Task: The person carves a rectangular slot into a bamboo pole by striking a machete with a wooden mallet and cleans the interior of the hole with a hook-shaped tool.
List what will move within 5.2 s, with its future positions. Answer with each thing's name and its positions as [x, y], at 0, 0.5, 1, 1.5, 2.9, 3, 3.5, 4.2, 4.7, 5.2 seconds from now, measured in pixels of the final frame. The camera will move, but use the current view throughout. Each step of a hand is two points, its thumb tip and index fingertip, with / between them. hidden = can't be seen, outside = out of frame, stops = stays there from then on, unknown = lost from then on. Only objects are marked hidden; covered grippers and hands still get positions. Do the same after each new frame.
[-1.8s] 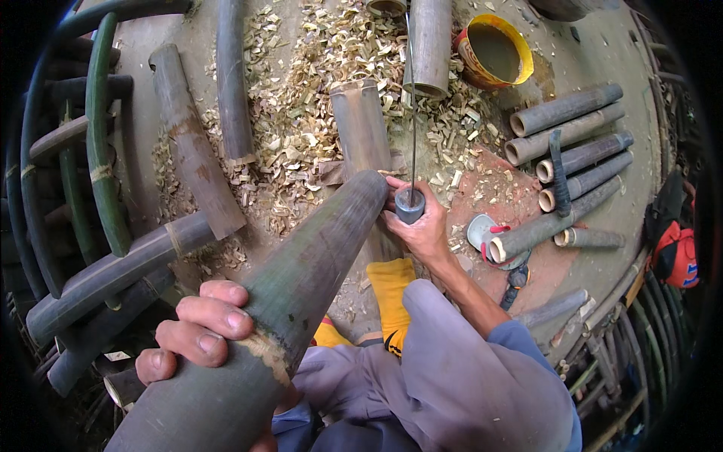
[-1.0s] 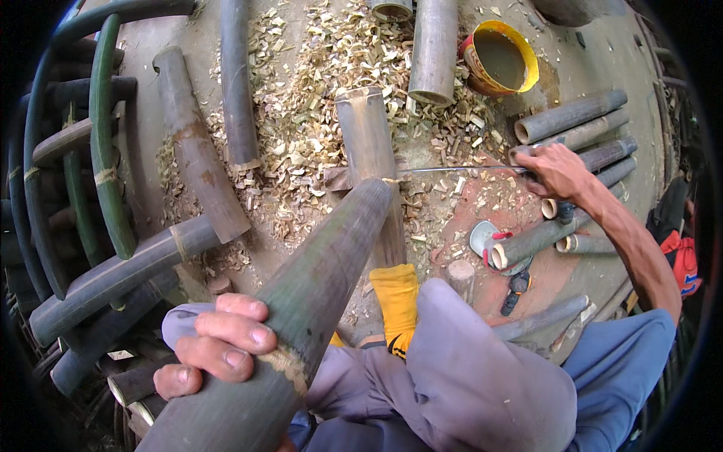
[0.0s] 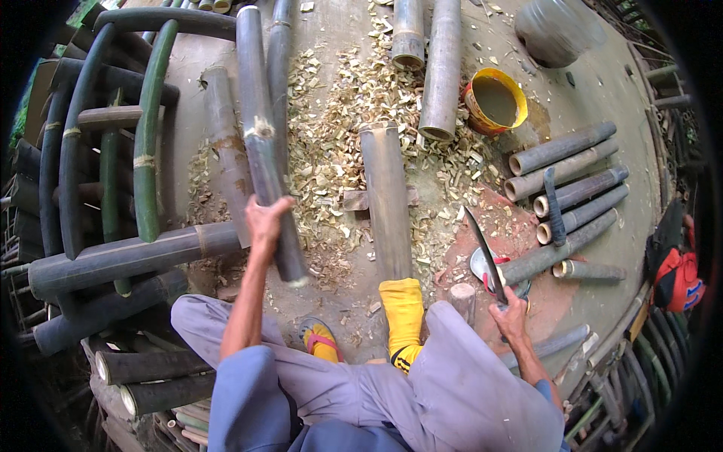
long dark bamboo pole: [262, 153] [261, 143] [249, 132] [258, 113] stops
machete: [486, 254] [468, 246] [457, 244] [456, 238] [525, 141] [466, 150] [329, 162] [340, 189] stops
wooden mallet: [462, 302] [462, 302] [462, 302] [462, 302] [462, 302] [462, 302] [462, 302] [468, 293] [518, 181] [465, 61]
left hand: [290, 198]/[270, 192] [259, 218]/[245, 229] [285, 244]/[256, 236] [413, 252]/[396, 236] [391, 234]/[385, 213] [434, 243]/[427, 217] [306, 224]/[304, 212] [307, 195]/[283, 199] [310, 195]/[282, 197] [312, 198]/[294, 189]
right hand: [493, 302]/[500, 292] [471, 295]/[482, 288] [461, 293]/[470, 288] [450, 291]/[456, 284] [531, 205]/[548, 185] [491, 237]/[509, 206] [448, 340]/[471, 319] [459, 329]/[489, 288] [487, 225]/[548, 162] [447, 125]/[475, 36]

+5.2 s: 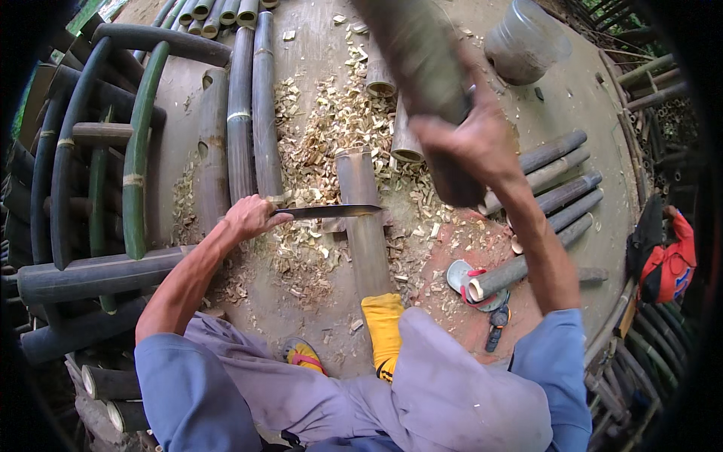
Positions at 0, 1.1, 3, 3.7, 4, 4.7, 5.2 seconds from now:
machete: [316, 212] [320, 216] [316, 259] [314, 255] [312, 252] [311, 250] [314, 246]
wooden mallet: [429, 85] [392, 170] [411, 265] [361, 363] [355, 323] [356, 300] [366, 384]
left hand: [292, 219]/[274, 211] [295, 223]/[272, 221] [266, 261]/[268, 256] [261, 253]/[266, 247] [264, 254]/[267, 249] [266, 250]/[267, 247] [268, 248]/[270, 242]
right hand: [413, 144]/[439, 62] [394, 204]/[409, 140] [413, 297]/[436, 259] [399, 332]/[371, 330] [398, 310]/[375, 292] [398, 293]/[382, 274] [385, 335]/[365, 329]

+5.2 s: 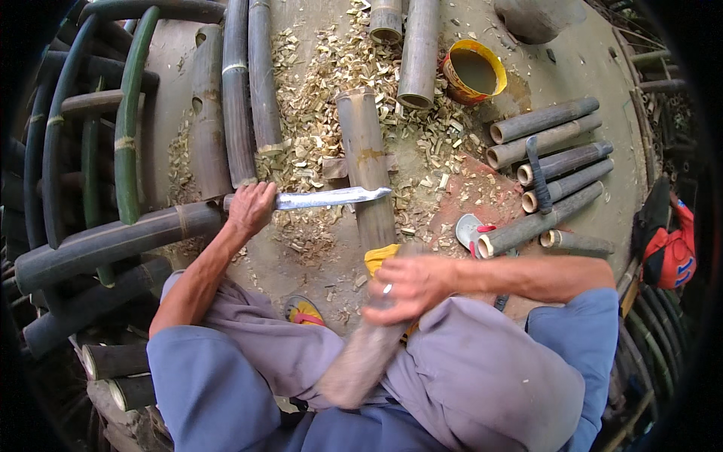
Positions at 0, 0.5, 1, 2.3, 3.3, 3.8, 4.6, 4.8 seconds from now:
machete: [314, 199] [302, 195] [311, 197] [335, 225] [307, 163] [308, 162] [308, 168] [316, 166]
wooden mallet: [371, 345] [378, 197] [384, 215] [438, 236] [438, 120] [408, 47] [357, 137] [433, 30]
left hand: [266, 203]/[268, 197] [267, 196]/[269, 190] [263, 198]/[265, 194] [276, 254]/[269, 232] [257, 181]/[258, 163] [259, 184]/[257, 163] [264, 193]/[265, 173] [267, 186]/[267, 164]
right hand: [390, 291]/[368, 283] [413, 193]/[397, 167] [423, 247]/[412, 199] [437, 279]/[462, 237] [433, 183]/[489, 116] [388, 69]/outside [395, 171]/[370, 105] [419, 10]/outside

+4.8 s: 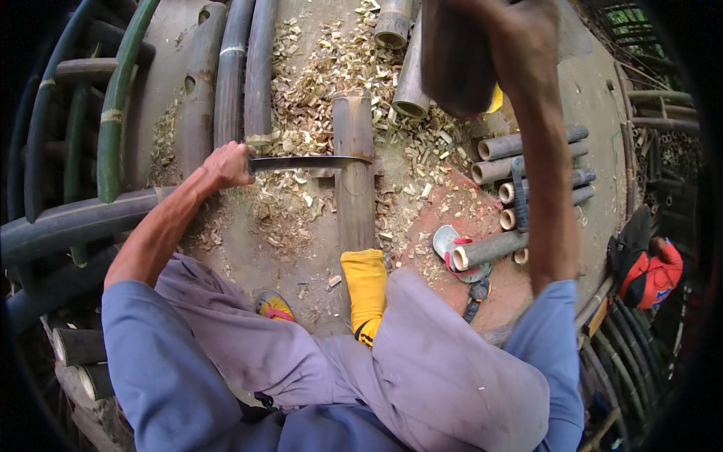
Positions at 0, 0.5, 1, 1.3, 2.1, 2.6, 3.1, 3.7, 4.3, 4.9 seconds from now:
machete: [299, 163] [290, 169] [286, 170] [288, 167] [282, 233] [290, 185] [297, 183] [296, 181] [308, 183] [307, 186]
wooden mallet: [458, 51] [407, 169] [414, 233] [414, 234] [418, 231] [429, 247] [429, 247] [429, 247] [415, 238] [416, 237]
left hand: [248, 178]/[250, 155] [250, 186]/[250, 163] [249, 189]/[249, 165] [247, 185]/[250, 160] [277, 250]/[270, 238] [292, 245]/[280, 240] [294, 243]/[281, 234] [292, 241]/[280, 236] [302, 241]/[288, 229] [299, 241]/[285, 230]
right hand: [438, 26]/[445, 4] [399, 205]/[429, 147] [399, 268]/[433, 235] [400, 266]/[434, 233] [406, 246]/[431, 219] [349, 191]/[356, 160] [340, 236]/[344, 229] [517, 125]/[534, 121] [397, 267]/[429, 241] [401, 267]/[430, 240]

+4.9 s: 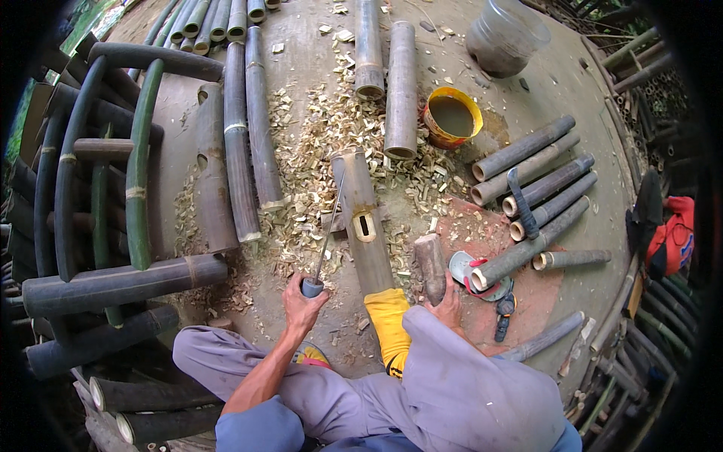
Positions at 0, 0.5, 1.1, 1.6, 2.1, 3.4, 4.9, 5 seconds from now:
machete: [325, 240] [329, 240] [330, 236] [323, 234] [418, 120] [321, 260] [316, 250] [318, 254]
wooden mallet: [432, 269] [429, 269] [429, 267] [429, 268] [432, 268] [405, 243] [386, 250] [365, 350]
left hand: [326, 291]/[311, 282] [325, 291]/[312, 282] [329, 290]/[315, 281] [316, 287]/[303, 278] [386, 121]/[385, 114] [275, 264]/[271, 255] [271, 256]/[270, 245] [270, 254]/[269, 243]
right hand: [427, 301]/[450, 270] [427, 300]/[450, 269] [430, 300]/[454, 269] [424, 299]/[450, 268] [422, 304]/[446, 274] [411, 287]/[432, 247] [407, 268]/[388, 246] [400, 298]/[380, 289]

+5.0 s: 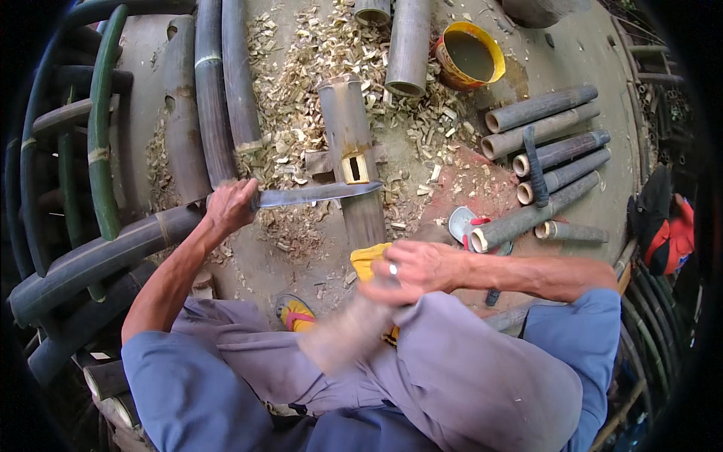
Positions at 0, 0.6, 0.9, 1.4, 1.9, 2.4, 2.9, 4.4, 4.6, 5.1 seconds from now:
machete: [303, 195] [300, 190] [290, 190] [248, 64] [299, 148] [306, 160] [302, 162] [290, 167] [282, 162] [284, 171]
wooden mallet: [352, 324] [361, 248] [380, 196] [480, 204] [456, 159] [436, 159] [424, 193] [421, 122] [374, 141] [357, 135]
left hand: [248, 198]/[247, 186] [245, 198]/[246, 185] [243, 202]/[246, 189] [244, 136]/[228, 129] [255, 180]/[251, 165] [258, 185]/[257, 166] [255, 187]/[257, 164] [243, 192]/[242, 169] [242, 193]/[241, 169] [241, 199]/[240, 174]
right hand: [395, 256]/[372, 246] [404, 236]/[383, 208] [415, 216]/[403, 167] [470, 225]/[488, 196] [454, 194]/[478, 128] [430, 194]/[453, 130] [420, 209]/[435, 165] [408, 172]/[449, 96] [396, 187]/[399, 119] [388, 185]/[374, 116]

